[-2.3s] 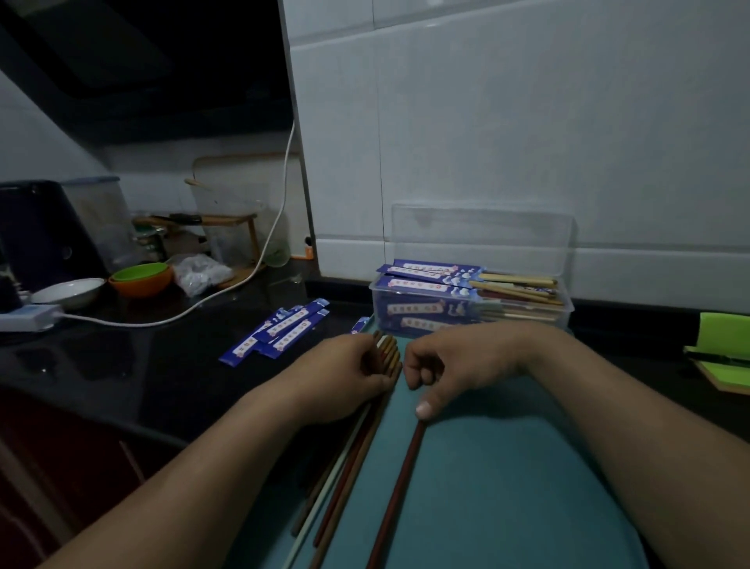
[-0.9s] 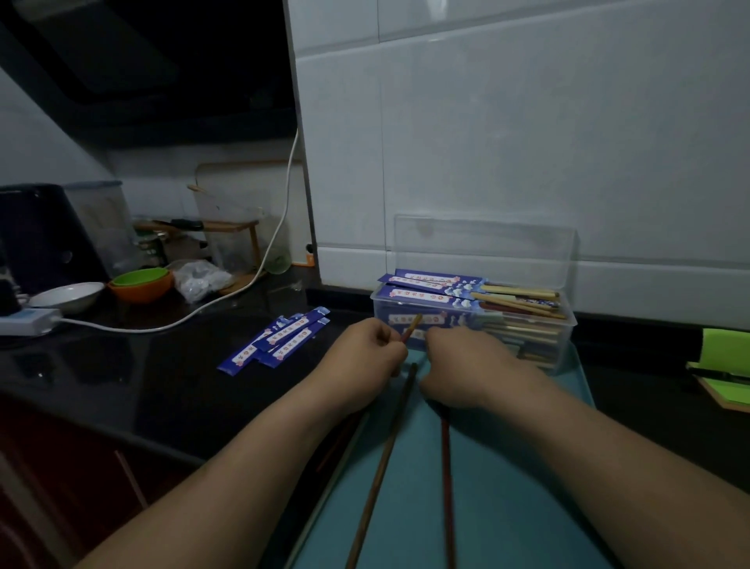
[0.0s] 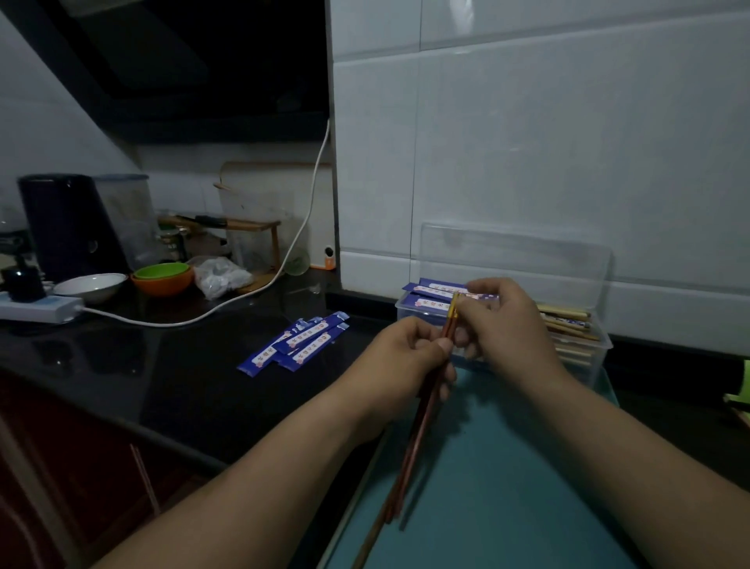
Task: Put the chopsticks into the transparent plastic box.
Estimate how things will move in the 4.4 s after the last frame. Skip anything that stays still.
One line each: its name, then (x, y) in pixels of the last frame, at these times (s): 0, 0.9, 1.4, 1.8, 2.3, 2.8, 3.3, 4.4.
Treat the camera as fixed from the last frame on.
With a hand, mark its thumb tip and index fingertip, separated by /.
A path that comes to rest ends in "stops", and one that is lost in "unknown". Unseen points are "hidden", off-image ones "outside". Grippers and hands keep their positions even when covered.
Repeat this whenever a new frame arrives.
red chopsticks with gold ends: (424, 411) (443, 340) (447, 342) (446, 340) (453, 335) (476, 315) (490, 306) (484, 295)
blue paper chopstick sleeve: hidden hidden (374, 348) (375, 346) (364, 295) (429, 327) (414, 338) (384, 345)
left hand: (444, 342)/(447, 347) (414, 327)/(419, 349) (370, 357)/(355, 360) (371, 357)/(350, 366) (371, 297)/(378, 313) (437, 343)/(433, 312) (430, 345)/(428, 326) (429, 339)/(428, 320)
right hand: (459, 298)/(461, 295) (453, 295)/(449, 320) (446, 305)/(443, 334) (442, 306)/(439, 335) (448, 301)/(446, 330) (469, 285)/(463, 315) (493, 274)/(478, 301) (467, 274)/(462, 294)

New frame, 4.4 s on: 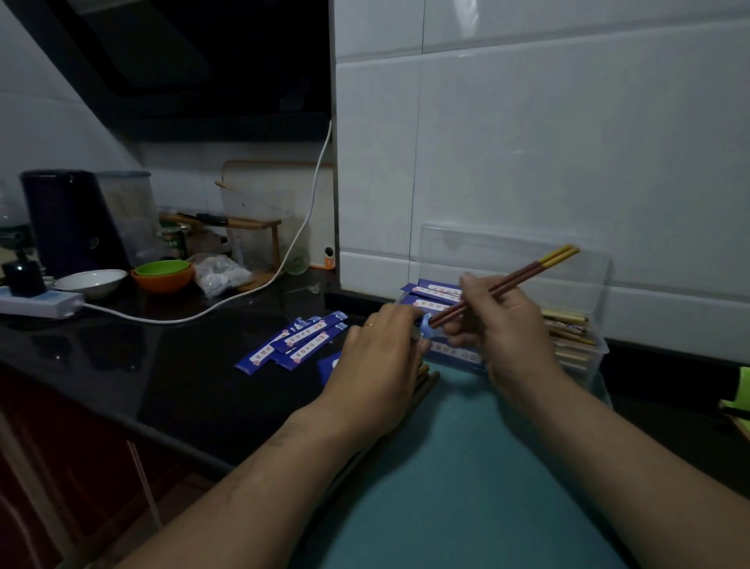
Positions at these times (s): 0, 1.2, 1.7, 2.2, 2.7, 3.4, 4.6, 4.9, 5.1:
red chopsticks with gold ends: (480, 298) (441, 308) (502, 279) (568, 315) (540, 320) stops
blue paper chopstick sleeve: (381, 346) (366, 340) (442, 276) (466, 292) (464, 303) stops
blue paper chopstick sleeve: hidden hidden hidden hidden hidden (323, 334) (390, 334) (416, 365) (424, 363)
left hand: (426, 340)/(425, 321) (423, 329)/(418, 312) (469, 291)/(491, 251) (476, 313)/(484, 291) (351, 342)/(339, 329) (331, 341)/(314, 329) (398, 359)/(387, 354) (420, 391)/(392, 396) (425, 407)/(399, 397)
right hand: (465, 276)/(460, 296) (493, 268)/(495, 275) (501, 287)/(511, 262) (497, 314)/(491, 334) (426, 339)/(426, 344) (423, 345)/(425, 354) (415, 383)/(410, 382) (424, 389)/(414, 381) (443, 374)/(423, 374)

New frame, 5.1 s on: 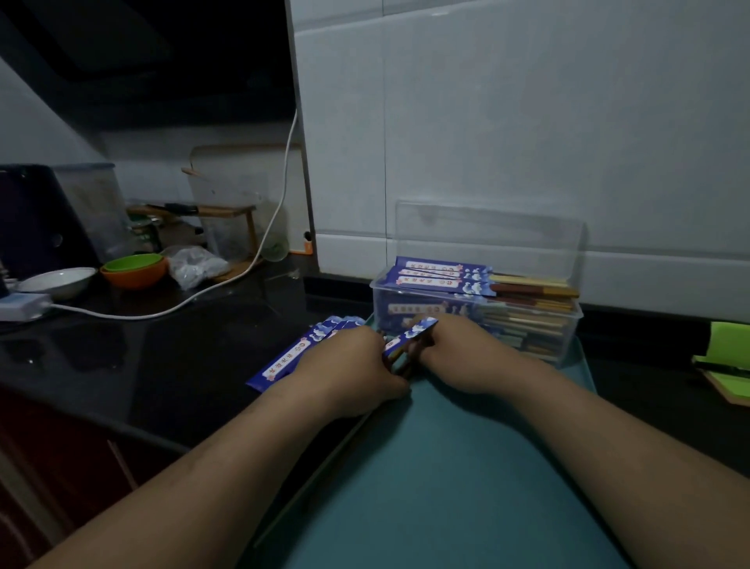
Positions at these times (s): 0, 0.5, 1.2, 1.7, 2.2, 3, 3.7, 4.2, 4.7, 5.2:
red chopsticks with gold ends: hidden hidden hidden (352, 385) (377, 367) (441, 282) (509, 251) (523, 243) (434, 279) (423, 293)
blue paper chopstick sleeve: (402, 339) (407, 346) (387, 302) (365, 347) (389, 352) (396, 314) (381, 315) (378, 316) (378, 322) (373, 323)
brown wooden chopsticks: (351, 436) (365, 421) (394, 389) (467, 462) (456, 435) stops
left hand: (405, 383)/(379, 374) (404, 366)/(379, 368) (413, 318)/(417, 344) (373, 387)/(349, 374) (381, 382)/(354, 371) (413, 308)/(413, 332) (398, 317)/(405, 301) (395, 319)/(401, 315) (410, 322)/(405, 307) (400, 319)/(393, 311)
right hand: (423, 349)/(403, 350) (433, 343)/(421, 343) (405, 302)/(409, 324) (392, 360)/(430, 377) (407, 345)/(436, 359) (424, 274)/(418, 302) (507, 228)/(487, 260) (525, 221)/(501, 250) (417, 263)/(410, 296) (459, 253)/(456, 268)

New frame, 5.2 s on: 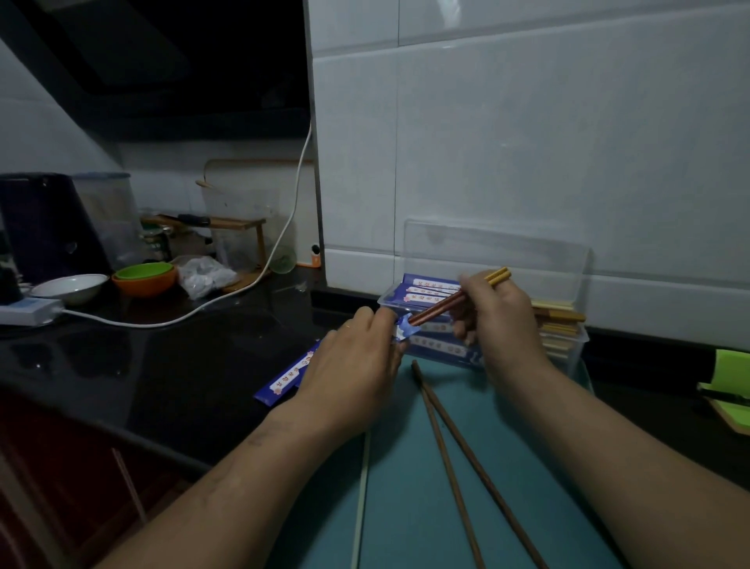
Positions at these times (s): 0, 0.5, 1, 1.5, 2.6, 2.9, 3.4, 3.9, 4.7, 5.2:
red chopsticks with gold ends: (431, 313) (429, 318) (444, 313) (456, 297) (525, 301) (538, 304) (556, 315) (548, 313) (515, 309) (515, 309)
blue paper chopstick sleeve: (381, 340) (383, 341) (396, 330) (419, 295) (433, 285) (441, 288) (442, 289) stops
left hand: (407, 337)/(401, 329) (410, 337)/(405, 324) (403, 333)/(408, 313) (410, 317)/(417, 296) (449, 298)/(454, 285) (430, 290)/(424, 269) (435, 299)/(431, 291) (432, 306)/(431, 284) (337, 350)/(322, 345) (351, 354)/(335, 351)
right hand: (467, 274)/(463, 289) (477, 271)/(454, 293) (427, 304)/(432, 309) (445, 296)/(446, 294) (465, 302)/(460, 300) (466, 304)/(473, 310) (457, 304)/(475, 303) (457, 293)/(467, 293) (395, 350)/(401, 355) (399, 342)/(405, 354)

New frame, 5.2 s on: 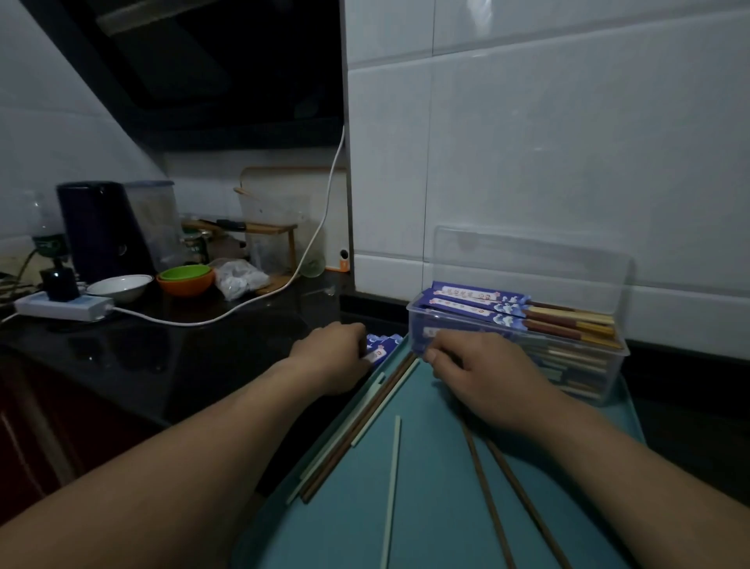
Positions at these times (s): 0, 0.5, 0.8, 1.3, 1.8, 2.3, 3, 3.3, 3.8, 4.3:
brown wooden chopsticks: (359, 428) (359, 428) (359, 428) (370, 418) (400, 383) (478, 311) (558, 267) (554, 268) (479, 293) (474, 308)
blue paper chopstick sleeve: (373, 351) (371, 322) (400, 343) (419, 354) (394, 280) (419, 312) (419, 362) (420, 360) (432, 328) (432, 332)
left hand: (379, 358)/(363, 355) (368, 329)/(355, 327) (391, 357)/(387, 358) (413, 384)/(393, 378) (421, 314)/(417, 323) (413, 313)/(434, 337) (424, 375)/(428, 366) (425, 372)/(431, 365) (451, 331)/(450, 321) (457, 333)/(454, 320)
right hand: (429, 349)/(435, 361) (438, 348)/(447, 361) (443, 366)/(467, 380) (444, 385)/(472, 394) (418, 348)/(413, 371) (468, 304)/(458, 320) (535, 272)/(520, 281) (531, 272)/(516, 283) (459, 291)/(446, 308) (520, 266)/(491, 285)

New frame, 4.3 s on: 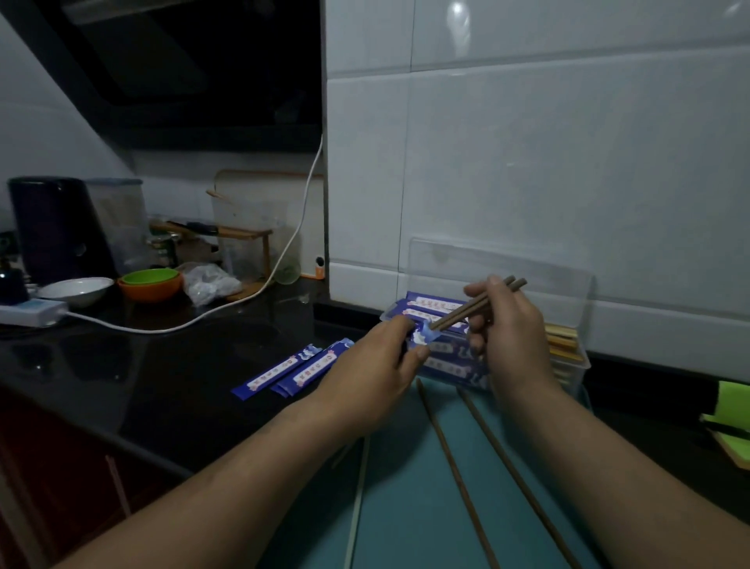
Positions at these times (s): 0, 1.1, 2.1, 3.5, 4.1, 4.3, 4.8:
brown wooden chopsticks: (486, 474) (486, 474) (486, 474) (462, 494) (469, 497) hidden hidden
brown wooden chopsticks: (445, 320) (498, 323) (523, 324) stops
blue paper chopstick sleeve: (404, 343) (438, 312) (450, 307) stops
pale green chopstick: (357, 501) (357, 501) (357, 501) hidden (366, 459) (398, 443) (411, 432)
pale green chopstick: (366, 424) (366, 424) (366, 424) (327, 505) (351, 447) (380, 434) (396, 419)
left hand: (429, 345)/(426, 332) (470, 328)/(479, 327) (377, 383)/(366, 386) (390, 435)/(366, 421) (357, 331)/(356, 339) (331, 346)/(329, 347) (331, 359)/(323, 348)
right hand: (491, 279)/(462, 298) (475, 304)/(484, 295) (420, 360)/(440, 375) (424, 430)/(418, 453) (375, 400)/(393, 403) (375, 400)/(391, 394) (385, 401)/(390, 398)

